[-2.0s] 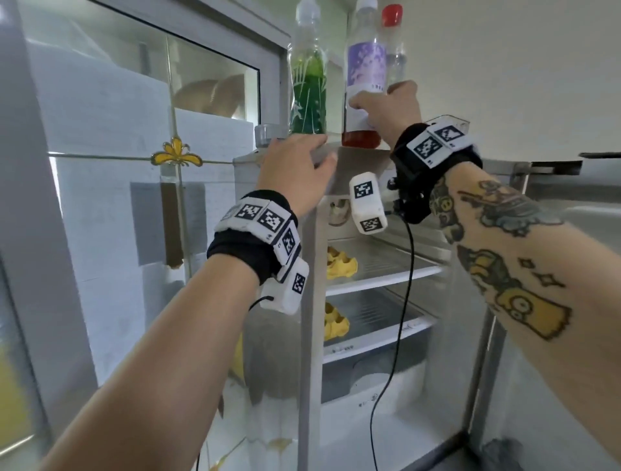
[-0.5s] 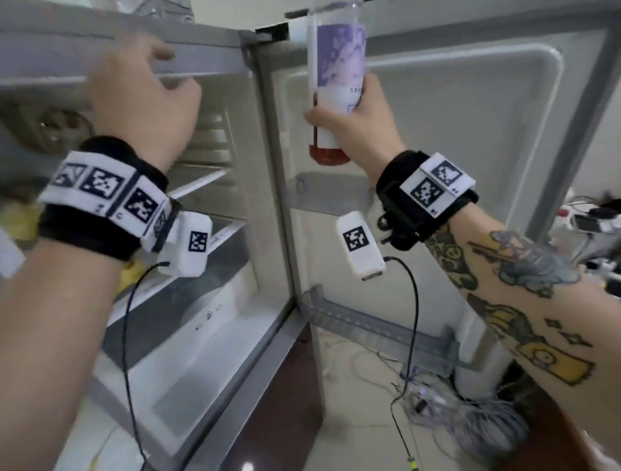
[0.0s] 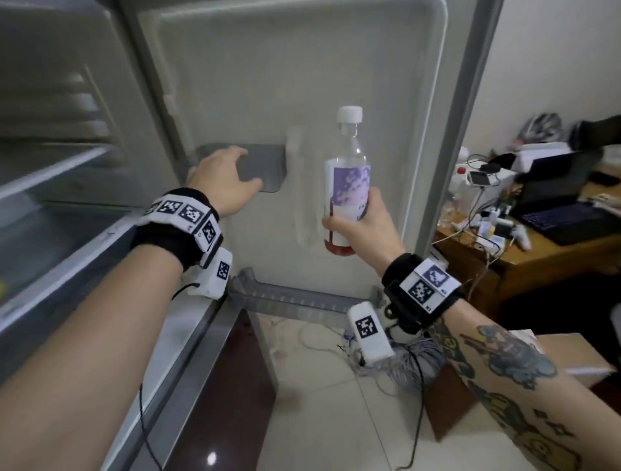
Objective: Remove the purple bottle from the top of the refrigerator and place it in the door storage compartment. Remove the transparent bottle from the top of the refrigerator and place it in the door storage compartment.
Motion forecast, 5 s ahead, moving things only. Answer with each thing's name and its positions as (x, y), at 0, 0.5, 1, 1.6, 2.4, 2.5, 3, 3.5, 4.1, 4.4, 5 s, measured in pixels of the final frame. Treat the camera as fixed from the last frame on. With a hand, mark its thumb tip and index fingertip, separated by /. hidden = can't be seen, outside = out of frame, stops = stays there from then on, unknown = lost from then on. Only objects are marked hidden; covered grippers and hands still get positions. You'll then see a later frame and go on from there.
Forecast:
purple-label bottle with white cap: (346, 189) (355, 261) (359, 278) (362, 286) (362, 293) stops
left hand: (260, 178)/(245, 153) (269, 187)/(256, 164) (269, 194)/(255, 168) (268, 194)/(254, 166) (157, 150)/(124, 113) (87, 125)/(42, 81) unknown
right hand: (325, 219)/(347, 197) (338, 279)/(359, 269) (344, 294)/(367, 284) (345, 292)/(373, 273) (256, 160)/(290, 128) (205, 125)/(243, 87) outside unknown

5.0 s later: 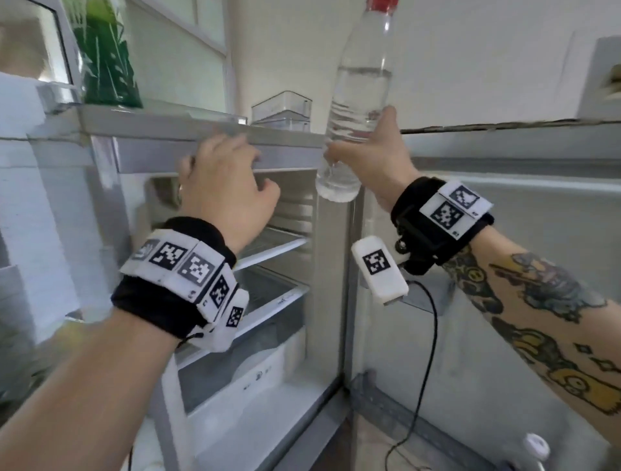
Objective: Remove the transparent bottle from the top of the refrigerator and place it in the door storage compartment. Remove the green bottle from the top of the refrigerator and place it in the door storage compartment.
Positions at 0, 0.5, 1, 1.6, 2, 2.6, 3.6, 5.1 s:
transparent bottle with red cap: (357, 102) (477, 253) (477, 377) (478, 420) (483, 424) (486, 437) stops
green-label bottle: (102, 41) (102, 41) (102, 41) (102, 41) (102, 41) (102, 41) (102, 41) (92, 8)
left hand: (266, 175)/(259, 153) (391, 286)/(388, 273) (406, 307)/(412, 282) (402, 314)/(411, 278) (404, 318)/(411, 279) (403, 317)/(407, 276) (145, 118)/(134, 86) (103, 125)/(95, 116)
right hand: (330, 153)/(357, 118) (445, 296)/(461, 257) (449, 398)/(475, 385) (459, 444)/(490, 430) (461, 427)/(501, 419) (459, 392)/(497, 379) (222, 133)/(243, 109) (51, 16)/(110, 43)

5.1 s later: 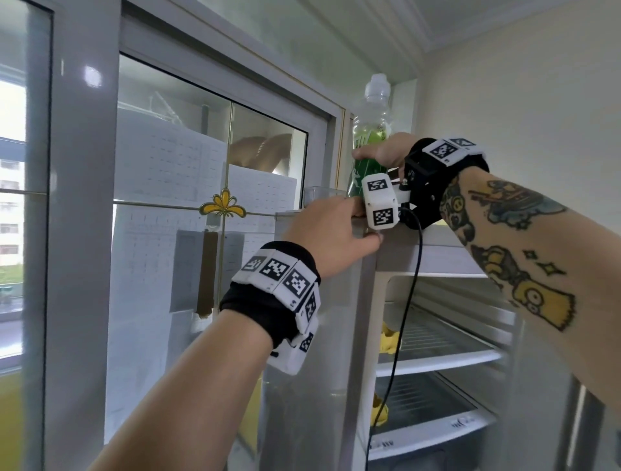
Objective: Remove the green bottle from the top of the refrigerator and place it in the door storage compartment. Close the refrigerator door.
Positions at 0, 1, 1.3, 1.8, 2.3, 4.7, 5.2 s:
green-label bottle: (371, 141) outside outside outside outside outside outside
left hand: (383, 234)/(373, 224) (609, 294)/(594, 270) outside outside outside outside unknown
right hand: (348, 150)/(372, 161) outside outside outside outside unknown

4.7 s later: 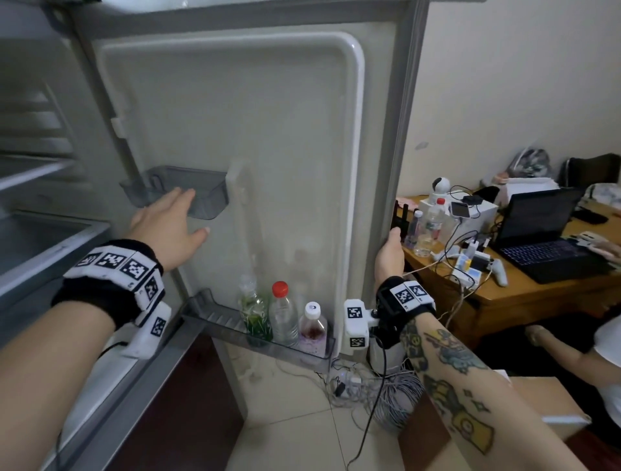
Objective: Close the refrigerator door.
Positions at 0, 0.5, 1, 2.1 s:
upper refrigerator door: (257, 189) (243, 223) (132, 248) outside
left hand: (207, 229)/(189, 188) (157, 314)/(147, 239) outside outside
right hand: (390, 236)/(387, 243) (354, 308)/(355, 304) (143, 432)/(174, 408) outside

